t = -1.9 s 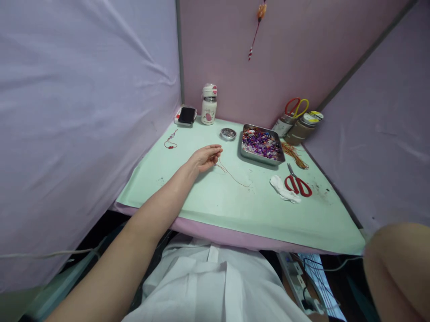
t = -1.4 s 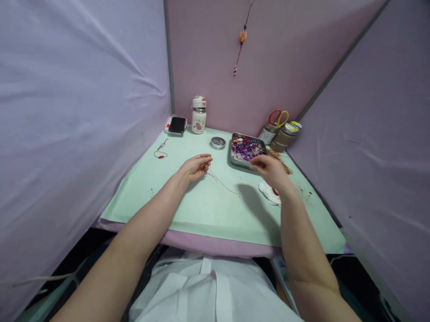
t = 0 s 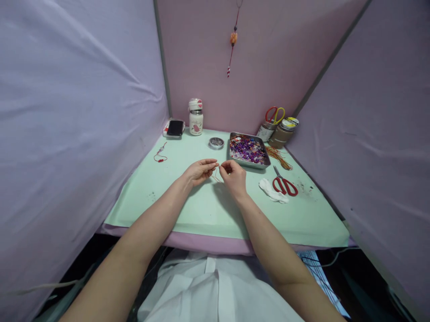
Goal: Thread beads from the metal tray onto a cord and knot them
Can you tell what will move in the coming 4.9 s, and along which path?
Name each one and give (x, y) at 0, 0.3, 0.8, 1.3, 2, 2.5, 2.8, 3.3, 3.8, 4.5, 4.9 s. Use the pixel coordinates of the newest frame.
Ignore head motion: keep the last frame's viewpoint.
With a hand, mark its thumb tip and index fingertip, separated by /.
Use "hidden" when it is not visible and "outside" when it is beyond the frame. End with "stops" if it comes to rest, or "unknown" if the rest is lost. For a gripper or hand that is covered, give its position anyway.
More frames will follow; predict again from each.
left hand: (216, 165)/(215, 161) (217, 165)/(216, 161) (217, 166)/(216, 161) (216, 166)/(216, 161) (220, 165)/(218, 159) (218, 166)/(219, 166) (217, 167)/(219, 169) (216, 167)/(218, 170) (214, 164)/(215, 167) (213, 160)/(213, 161) (217, 164)/(216, 162)
right hand: (222, 166)/(221, 168) (221, 166)/(222, 169) (221, 167)/(222, 169) (221, 166)/(221, 169) (222, 165)/(223, 167) (223, 166)/(224, 168) (223, 167)/(223, 169) (223, 168)/(222, 170) (232, 173)/(229, 173) (221, 171)/(220, 172) (223, 168)/(221, 166)

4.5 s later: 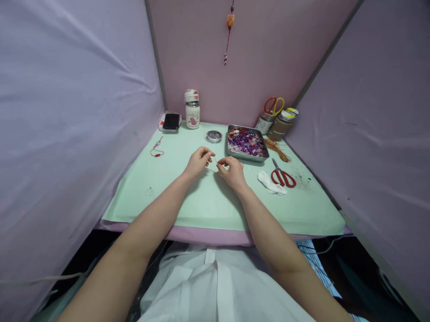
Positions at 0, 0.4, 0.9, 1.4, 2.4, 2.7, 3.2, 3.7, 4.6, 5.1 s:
thin tan cord with beads: (212, 170) (213, 171) (215, 170) (216, 171) (223, 177) (224, 178) (222, 176) (215, 169) stops
rectangular metal tray of beads: (246, 143) (246, 143) (246, 143) (246, 143) (247, 150) stops
left hand: (211, 154)/(211, 155) (215, 157)/(214, 156) (218, 160)/(217, 159) (217, 161)/(217, 162) (218, 160)/(216, 161) (218, 160)/(216, 162) (217, 160)/(216, 161) (218, 158)/(218, 159) (223, 160)/(221, 163) (222, 161)/(221, 163)
right hand: (219, 164)/(218, 165) (221, 161)/(219, 159) (221, 159)/(221, 162) (225, 157)/(223, 160) (249, 167)/(242, 168) (237, 153)/(234, 156) (233, 155)/(231, 156) (231, 153)/(229, 152) (225, 161)/(226, 158) (225, 161)/(225, 160)

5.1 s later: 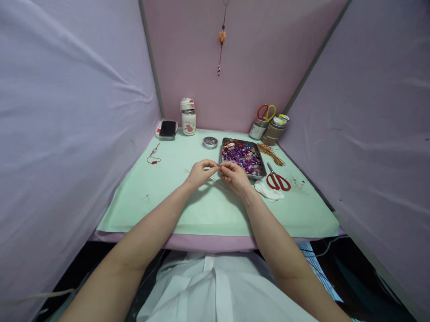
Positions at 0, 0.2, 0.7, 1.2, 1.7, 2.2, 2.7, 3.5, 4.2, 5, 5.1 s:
right hand: (221, 168)/(221, 166) (220, 167)/(221, 167) (220, 168)/(221, 167) (220, 168)/(221, 167) (219, 168)/(219, 169) (218, 168)/(220, 168) (218, 168)/(219, 168) (218, 169)/(219, 169) (217, 169)/(217, 169) (227, 165)/(226, 167) (231, 163)/(229, 165)

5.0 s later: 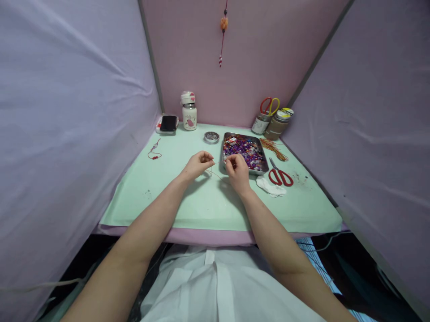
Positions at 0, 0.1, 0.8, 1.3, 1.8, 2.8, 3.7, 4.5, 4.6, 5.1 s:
left hand: (215, 163)/(213, 159) (213, 164)/(214, 160) (214, 166)/(215, 167) (215, 163)/(214, 162) (220, 171)/(218, 169) (220, 164)/(221, 163) (217, 171)/(219, 172) (219, 162)/(218, 165) stops
right hand: (228, 160)/(228, 162) (232, 158)/(231, 160) (235, 158)/(233, 160) (221, 165)/(218, 164) (224, 162)/(222, 163) (221, 162)/(222, 165) (217, 167)/(215, 168) (223, 162)/(222, 165) stops

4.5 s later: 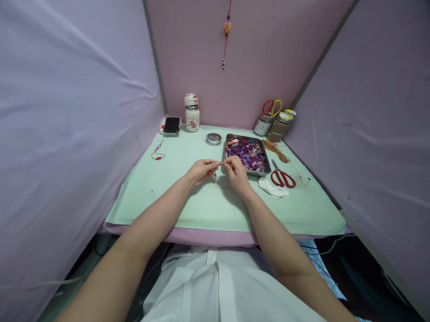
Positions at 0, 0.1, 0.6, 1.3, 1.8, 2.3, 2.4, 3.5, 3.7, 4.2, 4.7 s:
right hand: (226, 163)/(224, 166) (225, 163)/(224, 166) (224, 165)/(222, 166) (224, 167)/(221, 168) (227, 169)/(228, 171) (223, 172)/(223, 170) (224, 170)/(224, 168) (226, 162)/(229, 164) (226, 160)/(228, 164) (216, 170)/(218, 174) (228, 160)/(229, 164)

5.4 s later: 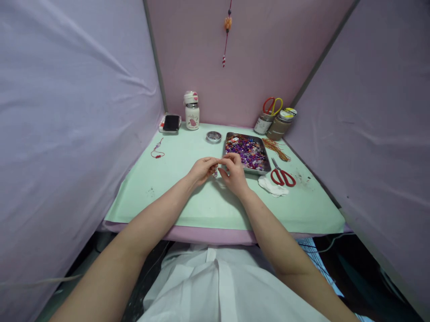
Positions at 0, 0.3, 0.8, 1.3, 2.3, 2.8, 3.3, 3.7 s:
right hand: (221, 169)/(217, 164) (223, 164)/(223, 165) (224, 163)/(225, 166) (225, 161)/(226, 163) (225, 162)/(225, 157) (233, 157)/(227, 153) (234, 155)/(226, 155) (232, 155)/(224, 158)

